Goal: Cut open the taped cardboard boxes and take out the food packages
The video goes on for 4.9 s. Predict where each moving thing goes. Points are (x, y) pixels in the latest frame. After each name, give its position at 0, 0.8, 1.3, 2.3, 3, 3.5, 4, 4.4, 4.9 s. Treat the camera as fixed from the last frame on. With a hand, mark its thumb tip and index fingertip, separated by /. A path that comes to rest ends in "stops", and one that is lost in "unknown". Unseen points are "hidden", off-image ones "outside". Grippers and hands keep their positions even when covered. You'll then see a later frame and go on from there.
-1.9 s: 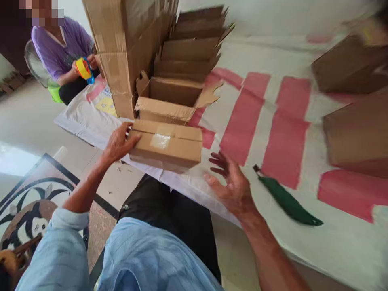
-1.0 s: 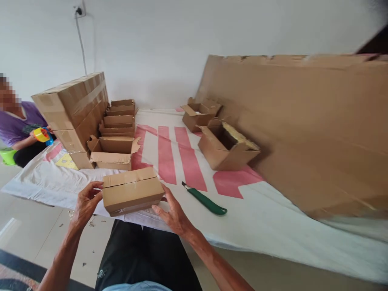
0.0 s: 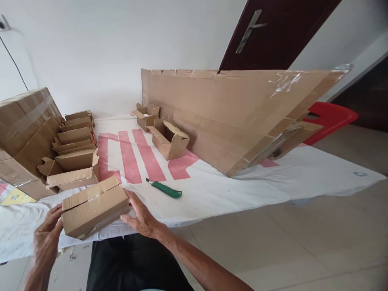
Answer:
green utility knife: (164, 188) (161, 190) (136, 187) (90, 199) (86, 197) (86, 198) (118, 179) (157, 192) (158, 198)
left hand: (67, 214)/(68, 209) (69, 217)/(74, 210) (72, 217)/(76, 210) (67, 222)/(75, 212) (68, 221)/(76, 211) (68, 221)/(76, 211) (71, 219)/(75, 208) (74, 226)/(73, 201) (67, 244)/(71, 198)
right hand: (124, 217)/(121, 188) (165, 194)/(166, 191) (140, 185)/(143, 190) (102, 195)/(102, 200) (100, 192)/(106, 197) (101, 189)/(108, 194) (123, 177)/(127, 181) (161, 196)/(159, 193) (116, 205)/(109, 177)

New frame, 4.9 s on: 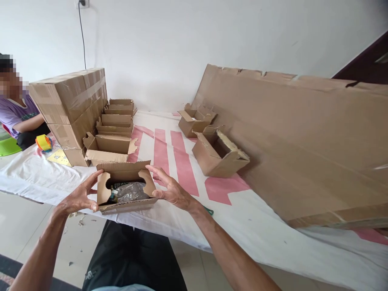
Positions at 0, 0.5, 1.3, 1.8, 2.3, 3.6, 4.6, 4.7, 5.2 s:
small cardboard box with clear tape: (126, 188) (126, 192) (137, 193) (140, 192) (139, 190) (135, 191) (134, 194) (135, 193) (137, 197)
green and clear food packet: (129, 192) (129, 192) (129, 192) (129, 192) (129, 192) (129, 192) (130, 190) (131, 189) (136, 185)
left hand: (98, 207)/(104, 170) (106, 213)/(103, 169) (116, 211)/(113, 164) (118, 206)/(113, 162) (122, 191)/(113, 163) (121, 202)/(113, 176) stops
right hand: (150, 193)/(144, 165) (143, 213)/(142, 167) (160, 186)/(159, 171) (174, 182)/(165, 173) (172, 182)/(167, 173) (152, 193)/(155, 192) (144, 182)/(144, 188) (144, 180)/(145, 188) (151, 170)/(158, 177)

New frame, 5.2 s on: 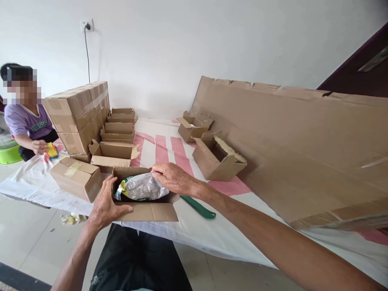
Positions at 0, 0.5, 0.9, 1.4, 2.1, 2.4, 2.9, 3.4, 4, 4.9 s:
green and clear food packet: (141, 188) (146, 177) (143, 160) (134, 148) (134, 136) (133, 136) (132, 141) (130, 141) (128, 141) (132, 140)
left hand: (130, 206)/(118, 178) (125, 197)/(116, 180) (124, 176)/(113, 150) (137, 163)/(130, 145) (130, 151)/(126, 137) (132, 161)/(126, 145) (128, 163)/(125, 157) (127, 158)/(123, 154) (125, 156)/(122, 154) (127, 158)/(125, 150)
right hand: (154, 174)/(161, 180) (159, 164)/(173, 169) (165, 152)/(169, 159) (155, 150)/(146, 151) (141, 139)/(136, 136) (142, 142)/(136, 136) (140, 149)/(136, 140) (137, 144)/(131, 142) (134, 143)/(130, 144) (136, 152)/(133, 140)

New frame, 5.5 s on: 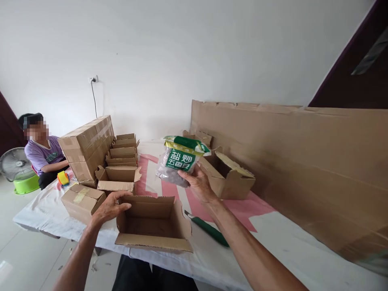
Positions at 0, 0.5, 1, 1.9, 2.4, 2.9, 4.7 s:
small cardboard box with clear tape: (153, 224) (154, 223) (154, 223) (154, 223) (154, 223) (154, 223) (159, 216)
green and clear food packet: (181, 160) (174, 179) (175, 186) (177, 192) (171, 187) (159, 185) (134, 170)
open empty cardboard box: (118, 179) (118, 179) (119, 177) (125, 161) (125, 157) stops
right hand: (178, 171)/(180, 165) (173, 189)/(177, 188) (175, 195)/(176, 192) (177, 196)/(176, 192) (172, 194)/(173, 189) (171, 193)/(162, 186) (189, 189)/(178, 185)

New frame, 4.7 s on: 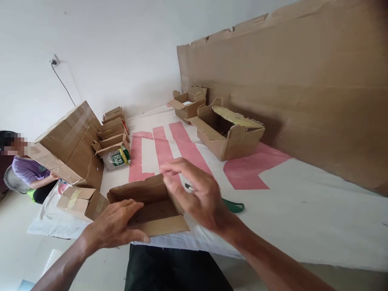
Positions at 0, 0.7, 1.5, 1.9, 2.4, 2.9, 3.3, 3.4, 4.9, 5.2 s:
small cardboard box with clear tape: (149, 209) (112, 166) (111, 170) (111, 170) (111, 170) (107, 175) (98, 180) stops
green utility knife: (230, 205) (212, 197) (204, 198) (208, 202) (218, 208) (218, 208) (218, 208) (218, 208) (202, 202) (186, 197)
small cardboard box with yellowish tape: (82, 203) (82, 203) (77, 203) (79, 208) (81, 214) (99, 223) (107, 224) (110, 223) (122, 220) (122, 220)
left hand: (147, 241)/(145, 206) (113, 181)/(115, 171) (92, 196)/(91, 186) (80, 201)/(76, 195) (71, 209)/(66, 205) (94, 219)/(88, 210) (95, 223)/(89, 214) (98, 224)/(93, 216) (105, 215)/(109, 212) (108, 217)/(110, 214)
right hand: (166, 180)/(155, 176) (194, 185)/(193, 190) (202, 200)/(204, 195) (210, 205)/(211, 200) (148, 187)/(149, 174) (121, 180)/(126, 173) (134, 190)/(134, 190) (138, 198)/(135, 198) (206, 208)/(205, 200) (185, 191)/(184, 191)

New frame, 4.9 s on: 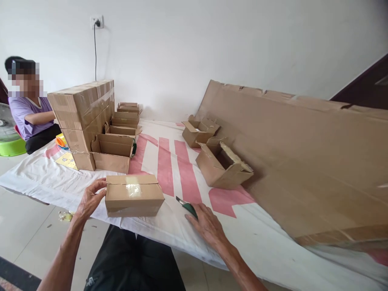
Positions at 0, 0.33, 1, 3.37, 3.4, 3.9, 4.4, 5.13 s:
green utility knife: (189, 208) (186, 198) (161, 184) (141, 182) (142, 181) (183, 174) (186, 198) (224, 203)
left hand: (110, 188)/(110, 187) (113, 190)/(112, 189) (112, 191)/(112, 188) (113, 192)/(115, 189) (113, 192)/(115, 189) (115, 190)/(117, 186) (115, 193)/(118, 183) (117, 208)/(113, 171)
right hand: (189, 213)/(188, 208) (186, 193)/(180, 194) (160, 188)/(155, 186) (142, 183)/(149, 187) (142, 183)/(150, 187) (183, 178)/(182, 182) (185, 200)/(183, 197) (169, 199)/(161, 181)

